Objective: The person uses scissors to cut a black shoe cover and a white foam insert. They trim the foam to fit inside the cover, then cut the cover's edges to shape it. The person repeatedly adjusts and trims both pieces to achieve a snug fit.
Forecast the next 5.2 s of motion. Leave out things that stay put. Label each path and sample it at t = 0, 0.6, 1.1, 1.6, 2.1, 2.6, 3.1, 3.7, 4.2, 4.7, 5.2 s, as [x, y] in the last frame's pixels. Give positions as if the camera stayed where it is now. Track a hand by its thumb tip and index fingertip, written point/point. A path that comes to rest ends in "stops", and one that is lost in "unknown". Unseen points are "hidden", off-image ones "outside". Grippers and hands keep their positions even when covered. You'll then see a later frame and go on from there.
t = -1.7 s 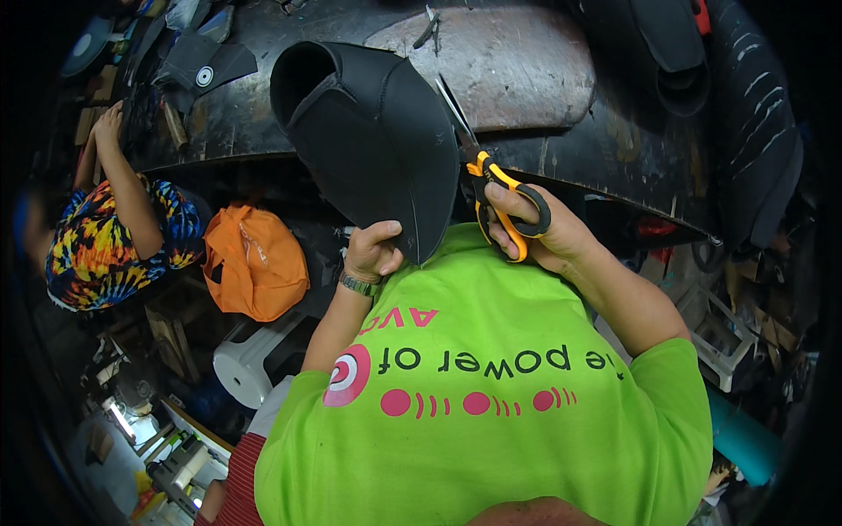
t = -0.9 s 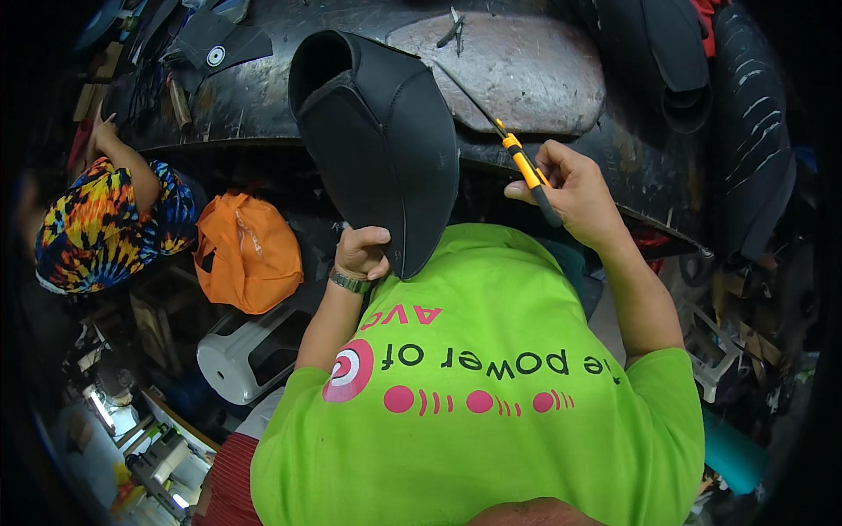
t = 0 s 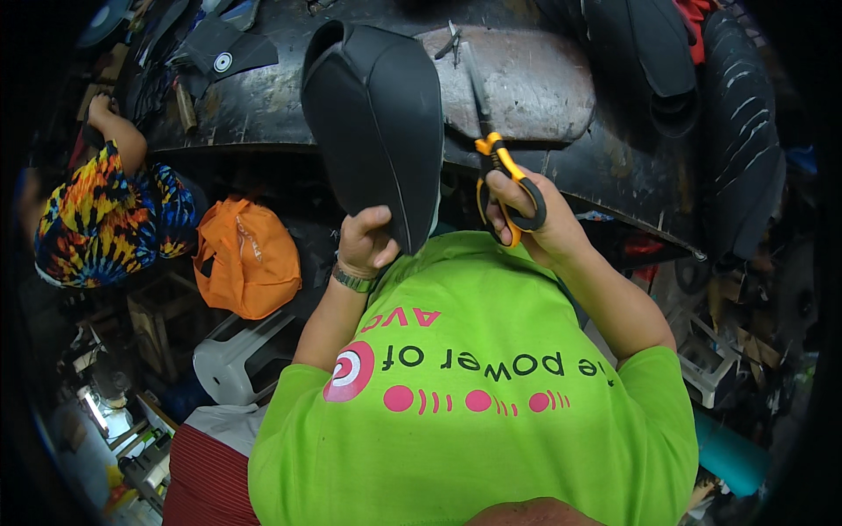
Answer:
black shoe upper with white and teal lining: [376, 131] [395, 101] [402, 114] [417, 117] [430, 127] [438, 90] [498, 71] [469, 62] [469, 62] [483, 61] [482, 66]
scissors with orange and black handles: [491, 145] [501, 162] [504, 156] [568, 105] [571, 112] [610, 113] [591, 97] [553, 73] [502, 124] [479, 149] [484, 159]
left hand: [373, 205]/[411, 189] [404, 157]/[434, 157] [419, 184]/[430, 177] [467, 181]/[485, 175] [421, 244]/[440, 207] [377, 52]/[379, 7] [483, 186]/[508, 173] [375, 74]/[359, 45] [415, 119]/[428, 104] [468, 134]/[478, 125] [481, 147]/[478, 134]
right hand: [484, 175]/[487, 193] [504, 188]/[492, 212] [499, 182]/[503, 202] [529, 150]/[535, 132] [537, 161]/[545, 135] [568, 156]/[585, 133] [560, 125]/[573, 124] [554, 112]/[570, 80] [497, 189]/[485, 160] [492, 171]/[487, 204] [486, 186]/[492, 204]

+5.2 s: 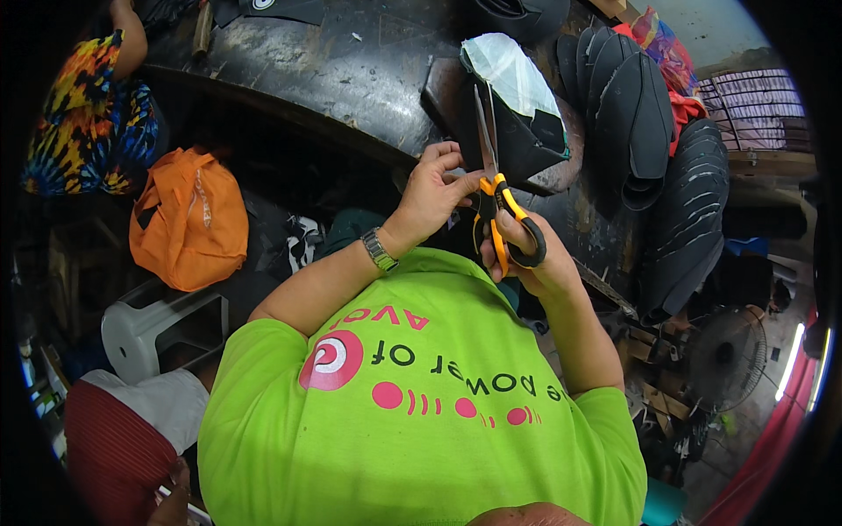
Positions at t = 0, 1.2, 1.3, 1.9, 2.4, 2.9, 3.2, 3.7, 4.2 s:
black shoe upper with white and teal lining: [512, 108] [503, 111] [503, 111] [501, 111] [501, 118] [501, 118] [488, 124] [479, 156] [482, 154]
scissors with orange and black handles: [495, 185] [474, 181] [474, 182] [475, 181] [571, 169] [600, 162] [578, 184] [564, 181] [563, 190]
left hand: [483, 175]/[477, 163] [480, 194]/[484, 182] [480, 196]/[485, 182] [477, 193]/[483, 178] [492, 154]/[503, 128] [537, 194]/[529, 173] [511, 168]/[529, 127] [491, 177]/[517, 124] [485, 154]/[517, 118]
right hand: [494, 209]/[485, 226] [469, 209]/[465, 221] [470, 211]/[466, 223] [469, 219]/[469, 224] [574, 208]/[583, 194] [588, 193]/[591, 193] [562, 188]/[558, 191] [551, 211]/[565, 212] [551, 221]/[566, 223]

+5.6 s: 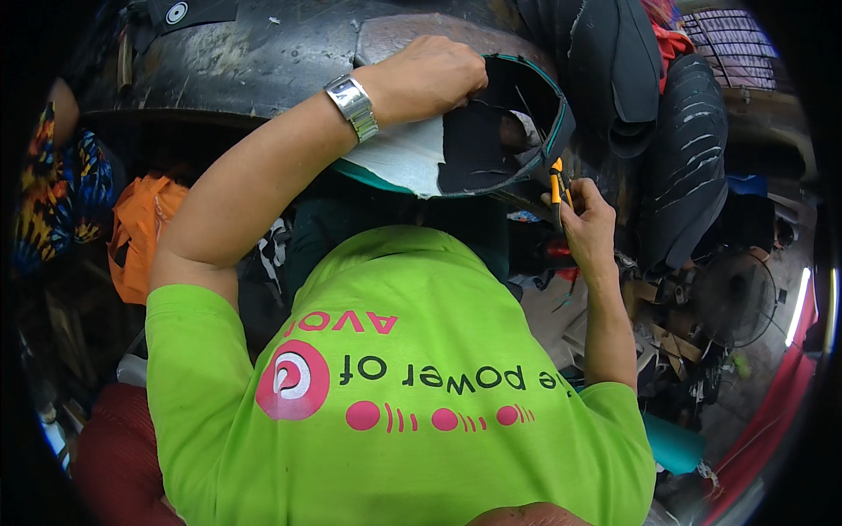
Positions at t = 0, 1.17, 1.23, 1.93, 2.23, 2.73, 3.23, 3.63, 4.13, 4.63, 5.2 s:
black shoe upper with white and teal lining: [454, 131] [455, 160] [455, 160] [456, 170] stops
scissors with orange and black handles: [555, 168] [575, 189] [575, 189] [573, 186] [575, 187] [577, 180] [583, 185] [575, 188] [581, 190] [559, 175] [558, 175]
left hand: [455, 95]/[460, 89] [490, 134]/[491, 125] [492, 133]/[494, 125] [498, 138]/[493, 131] [497, 138]/[493, 131] [497, 141]/[492, 133] [474, 152]/[474, 133] [484, 138]/[477, 130] [484, 135]/[476, 129] stops
right hand: [557, 202]/[569, 193] [580, 220]/[599, 195] [578, 218]/[596, 190] [603, 211]/[611, 193] [601, 214]/[611, 194] [611, 208]/[617, 188] [605, 213]/[613, 190] [592, 217]/[601, 194] [597, 215]/[605, 192] [593, 207]/[596, 183] [596, 205]/[597, 186]

